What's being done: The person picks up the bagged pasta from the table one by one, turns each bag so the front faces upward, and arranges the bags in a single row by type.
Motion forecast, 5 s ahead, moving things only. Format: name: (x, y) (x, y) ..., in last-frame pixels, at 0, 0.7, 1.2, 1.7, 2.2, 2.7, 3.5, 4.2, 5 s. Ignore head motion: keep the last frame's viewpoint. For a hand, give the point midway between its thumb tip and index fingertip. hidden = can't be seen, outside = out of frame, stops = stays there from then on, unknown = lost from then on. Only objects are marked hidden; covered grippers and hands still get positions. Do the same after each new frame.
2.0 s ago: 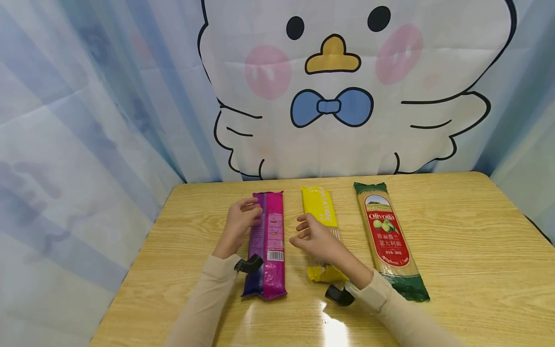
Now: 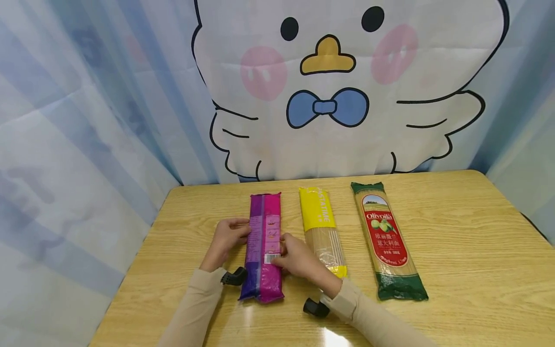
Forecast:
purple and pink spaghetti bag: (264, 246) (262, 245) (264, 241) (265, 239) (266, 236) (266, 237) (264, 234) stops
left hand: (253, 223) (252, 222) (252, 219) (256, 215) (262, 211) (265, 213) (260, 207) stops
right hand: (275, 251) (274, 247) (274, 242) (276, 239) (273, 237) (270, 238) (275, 234) stops

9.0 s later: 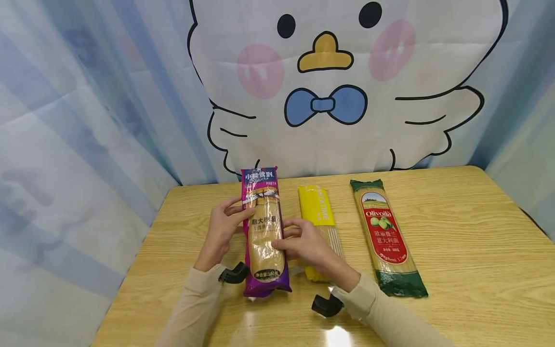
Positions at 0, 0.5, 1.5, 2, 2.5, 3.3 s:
right hand: (276, 234) (274, 233) (277, 235) (279, 237) (279, 232) (284, 222)

